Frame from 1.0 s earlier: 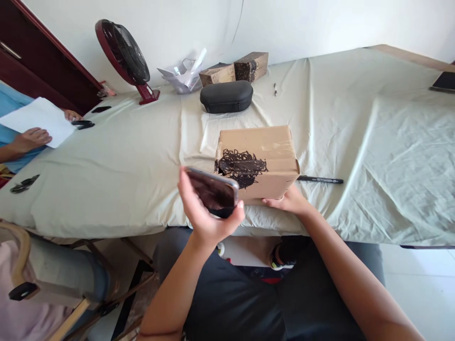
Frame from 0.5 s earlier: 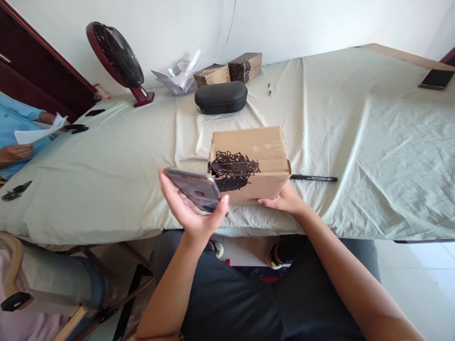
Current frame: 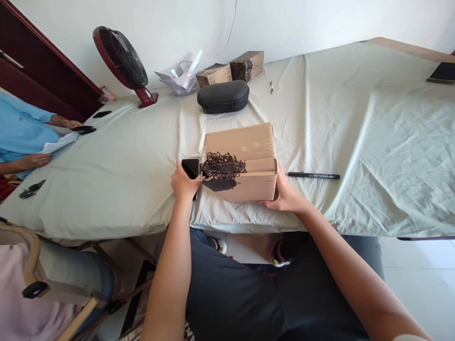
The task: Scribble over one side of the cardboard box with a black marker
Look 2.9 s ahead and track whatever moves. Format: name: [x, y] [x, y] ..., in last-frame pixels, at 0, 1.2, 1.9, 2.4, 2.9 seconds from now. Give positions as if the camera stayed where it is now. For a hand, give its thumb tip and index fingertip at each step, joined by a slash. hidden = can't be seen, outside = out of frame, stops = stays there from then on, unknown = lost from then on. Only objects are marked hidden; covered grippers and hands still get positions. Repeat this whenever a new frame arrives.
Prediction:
brown cardboard box with black scribbles: [240, 164] [249, 160] [262, 156] [251, 170] [229, 165]
left hand: [199, 174]/[178, 161] [229, 198]/[182, 157] unknown
right hand: [258, 205]/[268, 157] [271, 190]/[276, 138] [277, 196]/[307, 119] [280, 165]/[268, 146] [232, 211]/[239, 165]

